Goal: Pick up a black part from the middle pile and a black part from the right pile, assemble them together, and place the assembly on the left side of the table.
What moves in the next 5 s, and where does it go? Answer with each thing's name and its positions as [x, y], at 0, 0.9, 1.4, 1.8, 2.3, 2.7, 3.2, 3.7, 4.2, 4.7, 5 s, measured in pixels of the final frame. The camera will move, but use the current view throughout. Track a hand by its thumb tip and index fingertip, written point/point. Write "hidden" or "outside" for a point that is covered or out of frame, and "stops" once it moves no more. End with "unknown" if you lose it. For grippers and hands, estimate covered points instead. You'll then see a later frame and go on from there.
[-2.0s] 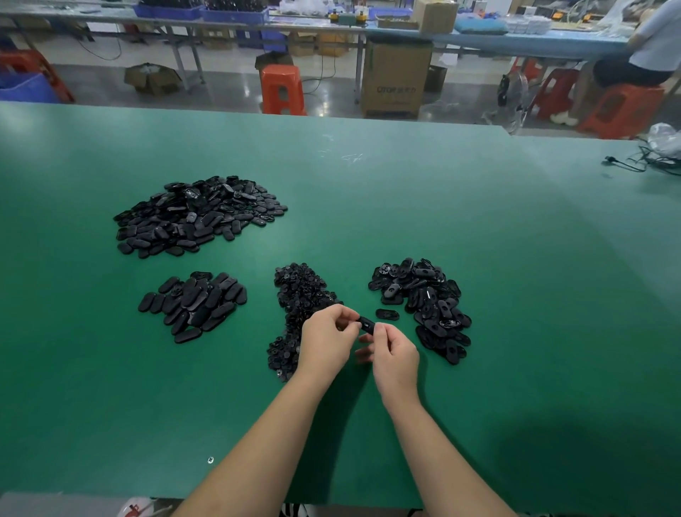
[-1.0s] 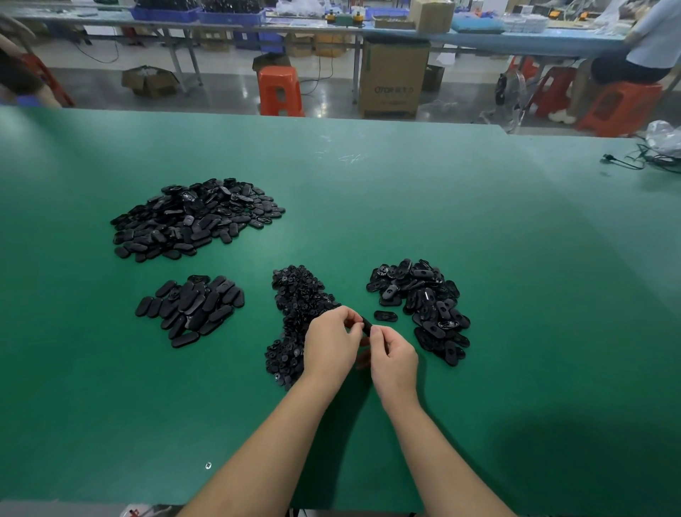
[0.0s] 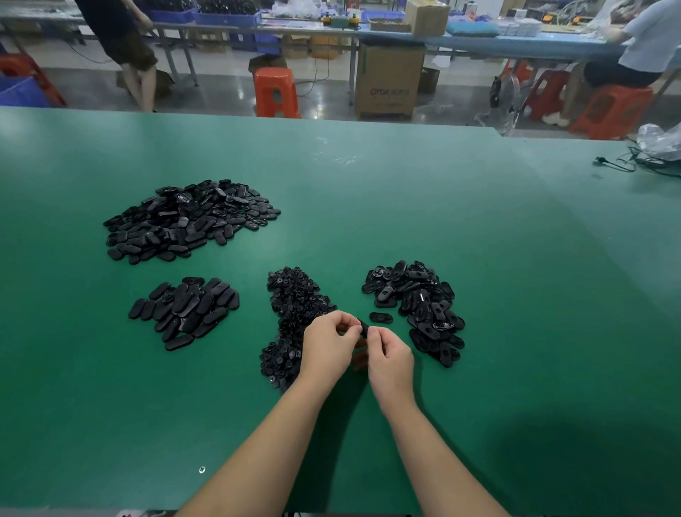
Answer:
black oval plastic shell: [364, 329] [367, 331] [368, 332] [362, 331] [231, 294] [187, 292] hidden hidden hidden hidden hidden
left hand: [356, 327]/[360, 331] [356, 334]/[359, 334] [359, 332]/[358, 335] [357, 333]/[361, 323] [233, 300]/[221, 291] [197, 288]/[184, 289] [267, 309]/[267, 302] [270, 309]/[271, 312] [278, 308]/[277, 309] [265, 305]/[269, 308] [260, 306]/[265, 302]
right hand: [373, 330]/[357, 340] [367, 335]/[359, 324] [365, 333]/[359, 330] [370, 331]/[360, 327] [368, 334]/[357, 330] [365, 334]/[353, 333] [363, 336]/[351, 335] [361, 335]/[350, 333] [380, 321]/[381, 316] [373, 322]/[364, 321] [374, 335]/[377, 309]

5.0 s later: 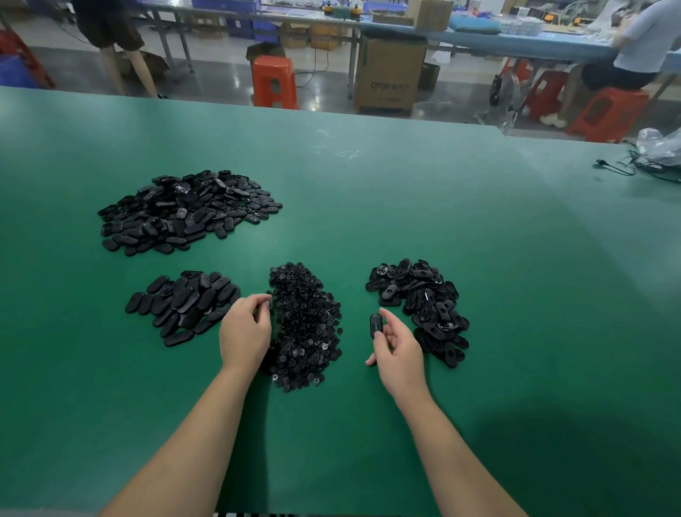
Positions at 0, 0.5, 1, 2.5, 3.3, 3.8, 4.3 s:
small black round button: hidden [311, 297] [336, 305] hidden hidden hidden hidden
left hand: [262, 302]/[267, 298] [302, 298]/[307, 287] [331, 307]/[331, 304] [374, 324]/[369, 312] [373, 328]/[370, 330] [374, 329]/[370, 333] [367, 330]/[373, 327]
right hand: [379, 334]/[382, 308] [377, 328]/[378, 305] [376, 330]/[382, 322] [382, 333]/[376, 327] [381, 327]/[378, 326] [382, 328]/[372, 329] [382, 325]/[377, 325]

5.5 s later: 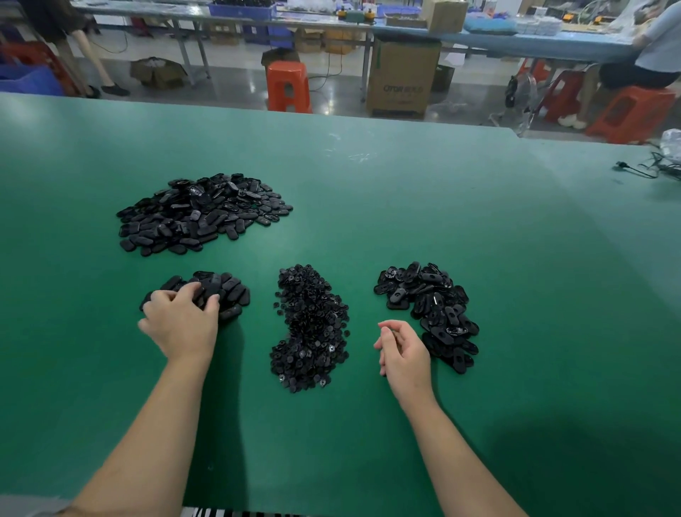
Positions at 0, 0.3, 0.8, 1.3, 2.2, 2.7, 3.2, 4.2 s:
black oval plastic shell: hidden hidden [397, 305] [394, 309] [389, 316] [387, 317] [388, 314] [376, 319]
left hand: [211, 298]/[193, 290] [255, 308]/[256, 295] [261, 317]/[271, 307] [262, 319]/[271, 308] [269, 317]/[270, 311] [270, 315]/[270, 316] [271, 313]/[269, 317] [261, 309]/[262, 315]
right hand: [384, 330]/[377, 328] [384, 331]/[376, 331] [381, 324]/[374, 318] [409, 297]/[396, 292] [400, 308]/[393, 294] [395, 317]/[392, 306] [393, 315]/[391, 304] [381, 327]/[379, 317]

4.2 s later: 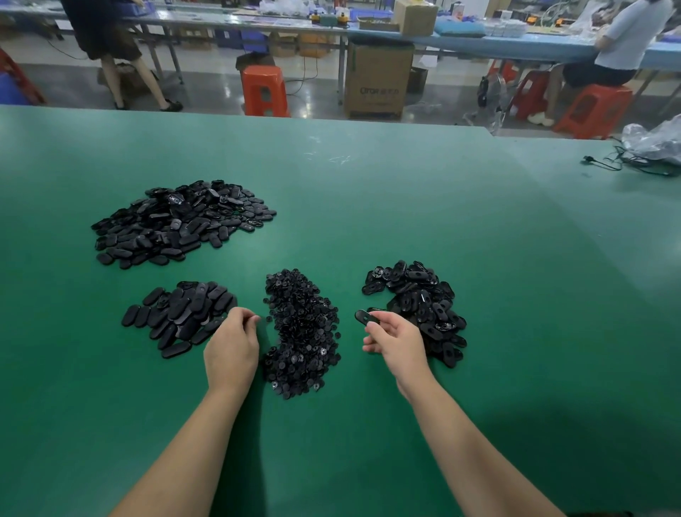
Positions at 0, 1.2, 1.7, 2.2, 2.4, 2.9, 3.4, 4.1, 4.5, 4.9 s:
black oval plastic shell: [366, 319] [372, 323] [372, 323] [371, 324] [372, 323] [373, 325] [377, 324] [376, 326] [373, 326] [302, 304]
left hand: [249, 316]/[251, 322] [352, 315]/[355, 307] [355, 317]/[358, 315] [356, 317]/[361, 319] [360, 321]/[365, 324] [364, 320]/[362, 318] [368, 324]/[369, 327] [368, 326]/[368, 327] [363, 328]/[368, 317] [299, 311]/[290, 300]

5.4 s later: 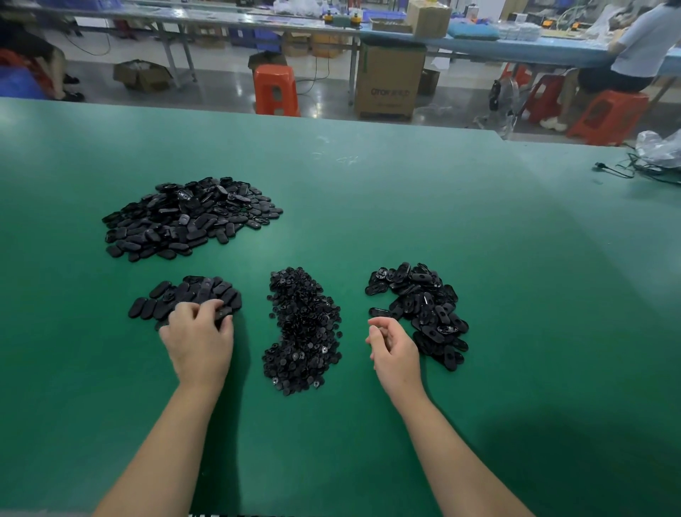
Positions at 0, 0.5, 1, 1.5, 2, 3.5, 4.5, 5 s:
black oval plastic shell: [381, 312] [381, 312] [380, 312] [376, 302] [375, 326] [380, 328] [377, 327] [368, 326]
small black round button: hidden hidden hidden hidden hidden [353, 312] [365, 324] [360, 328]
left hand: [224, 321]/[213, 308] [270, 320]/[269, 322] [268, 319]/[263, 323] [263, 314]/[262, 319] [262, 317]/[262, 312] [347, 314]/[355, 304] [361, 328]/[363, 326] [358, 334]/[360, 333]
right hand: [373, 327]/[366, 326] [377, 332]/[368, 327] [386, 310]/[392, 300] [381, 306]/[375, 305] [375, 331]/[374, 314] [378, 329]/[376, 321] [381, 325]/[369, 322] [377, 327]/[375, 328]

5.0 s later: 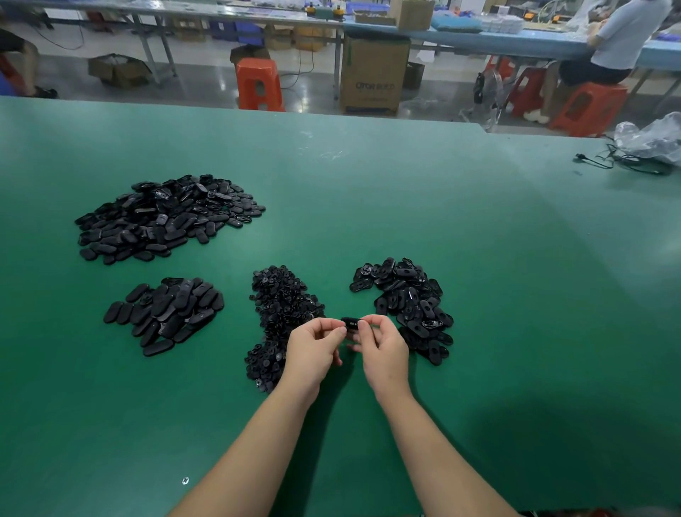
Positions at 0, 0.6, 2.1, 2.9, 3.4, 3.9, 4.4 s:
black oval plastic shell: [352, 323] [354, 326] [364, 323] [201, 315] hidden hidden hidden
left hand: [342, 331]/[344, 331] [345, 322]/[348, 324] [352, 326]/[355, 323] [209, 314]/[192, 310] [240, 313]/[242, 299] [241, 309]/[243, 308] [245, 318]/[241, 327]

